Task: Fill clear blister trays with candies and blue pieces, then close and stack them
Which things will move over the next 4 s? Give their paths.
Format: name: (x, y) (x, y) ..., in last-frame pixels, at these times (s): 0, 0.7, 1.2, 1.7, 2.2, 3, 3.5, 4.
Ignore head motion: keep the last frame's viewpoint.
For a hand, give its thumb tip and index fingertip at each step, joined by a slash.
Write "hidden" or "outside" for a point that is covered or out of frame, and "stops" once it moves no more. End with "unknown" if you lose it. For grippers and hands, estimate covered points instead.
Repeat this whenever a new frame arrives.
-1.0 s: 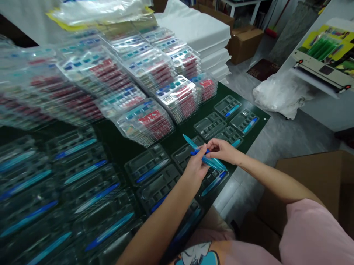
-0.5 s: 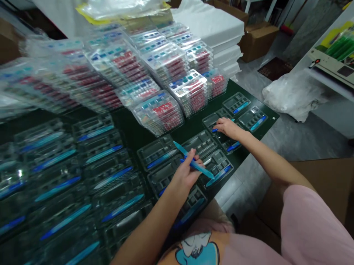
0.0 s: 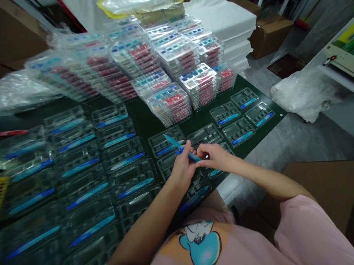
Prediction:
blue pen: (198, 157) (207, 143) (215, 145) (215, 145) (215, 145) (215, 145) hidden hidden
bunch of blue pens: (182, 149) (155, 191) (165, 235) outside outside hidden hidden hidden
left hand: (190, 140)/(187, 149) (151, 176)/(157, 187) (167, 215)/(169, 226) outside outside unknown
right hand: (197, 161)/(200, 157) (212, 141)/(208, 141) (193, 170)/(186, 161) outside outside outside outside outside

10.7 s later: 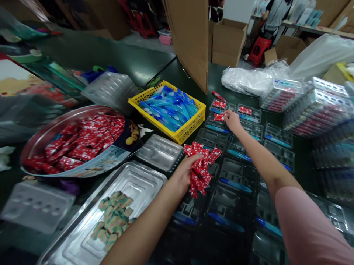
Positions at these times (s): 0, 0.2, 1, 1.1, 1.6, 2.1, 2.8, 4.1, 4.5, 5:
handful of red candy packets: (200, 167) (194, 172) (189, 193) (188, 196) (187, 202) (190, 200) (206, 182) (218, 192) (232, 226) (250, 245)
red candy packet: (214, 155) (214, 156) (214, 156) (214, 156) (212, 158) (209, 135) stops
red candy packet: hidden hidden hidden hidden hidden hidden (203, 158) (246, 125) stops
red candy packet: hidden hidden hidden hidden hidden hidden hidden hidden (230, 188) (287, 140)
left hand: (205, 156)/(203, 156) (199, 160)/(197, 161) (195, 176)/(194, 175) (194, 178)/(193, 177) (193, 184)/(194, 184) (195, 181)/(195, 181) (211, 165)/(209, 163) (225, 176)/(226, 173) (242, 203)/(241, 201) (262, 221)/(256, 206)
right hand: (225, 118)/(222, 115) (223, 120)/(220, 118) (216, 124)/(210, 119) (214, 138)/(208, 133) (215, 159)/(211, 159) (210, 133)/(206, 132) (209, 163)/(210, 160) (225, 157)/(221, 156) (233, 188)/(234, 187) (296, 141)/(295, 138)

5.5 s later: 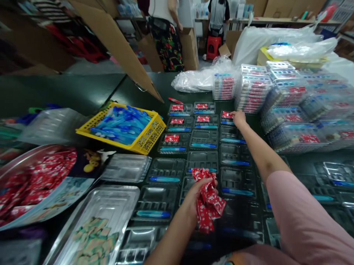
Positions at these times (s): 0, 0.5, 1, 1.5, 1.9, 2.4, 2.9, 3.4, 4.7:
handful of red candy packets: (208, 199) (215, 202) (225, 233) (223, 241) (221, 236) (223, 264) outside outside outside
red candy packet: hidden hidden (214, 194) (230, 128) (227, 130) (232, 131) stops
red candy packet: hidden hidden hidden hidden hidden (217, 216) (212, 158) (203, 134) (204, 136)
left hand: (213, 178)/(211, 169) (220, 184)/(218, 174) (233, 210)/(233, 206) (230, 213)/(224, 198) (227, 207)/(221, 193) (232, 229)/(229, 219) outside/(223, 256) (212, 262)/(211, 243) outside/(232, 256)
right hand: (233, 114)/(230, 114) (211, 145)/(207, 146) (216, 195)/(213, 193) (235, 127)/(233, 127) (228, 130)/(228, 132) (215, 216)/(215, 216) (214, 153)/(213, 151) (209, 133)/(206, 133) outside

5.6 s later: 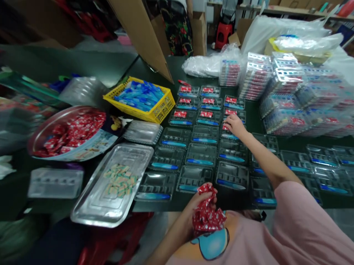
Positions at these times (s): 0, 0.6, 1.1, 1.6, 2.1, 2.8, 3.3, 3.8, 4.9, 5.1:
handful of red candy packets: (208, 213) (211, 222) (206, 222) (201, 220) (208, 230) (183, 234) (188, 235) (201, 249) (192, 256) (192, 256)
red candy packet: hidden (209, 195) (206, 137) (200, 129) (203, 131) stops
red candy packet: hidden hidden hidden hidden (212, 203) (177, 132) (172, 130) (177, 131) stops
left hand: (212, 191)/(212, 187) (218, 205)/(218, 198) (212, 205)/(212, 199) (205, 202)/(206, 195) (215, 213)/(215, 199) (187, 213)/(189, 210) (191, 214)/(193, 210) (198, 214)/(205, 214) (204, 242)/(213, 239) (203, 243)/(211, 240)
right hand: (223, 125)/(222, 125) (205, 200)/(205, 200) (211, 136)/(205, 134) (202, 127)/(201, 130) (208, 204)/(206, 209) (172, 128)/(167, 128) (169, 137)/(166, 137) (196, 252)/(188, 253) (197, 147)/(194, 145) (196, 157)/(195, 155)

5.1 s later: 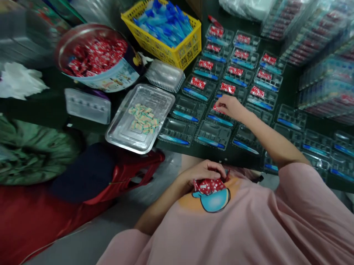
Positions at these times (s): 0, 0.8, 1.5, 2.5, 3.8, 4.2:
handful of red candy packets: (209, 185) (209, 186) (193, 180) (198, 177) (202, 182) (209, 179)
red candy packet: hidden hidden hidden (196, 156) (174, 127) (174, 127)
left hand: (221, 179)/(225, 180) (217, 180)/(216, 184) (194, 170)/(201, 175) (193, 160)/(208, 159) (206, 153)/(219, 159) (206, 157)/(217, 159)
right hand: (217, 113)/(215, 112) (225, 172)/(222, 170) (184, 98)/(183, 99) (200, 147)/(196, 149) (203, 182)/(200, 181) (212, 130)/(208, 127)

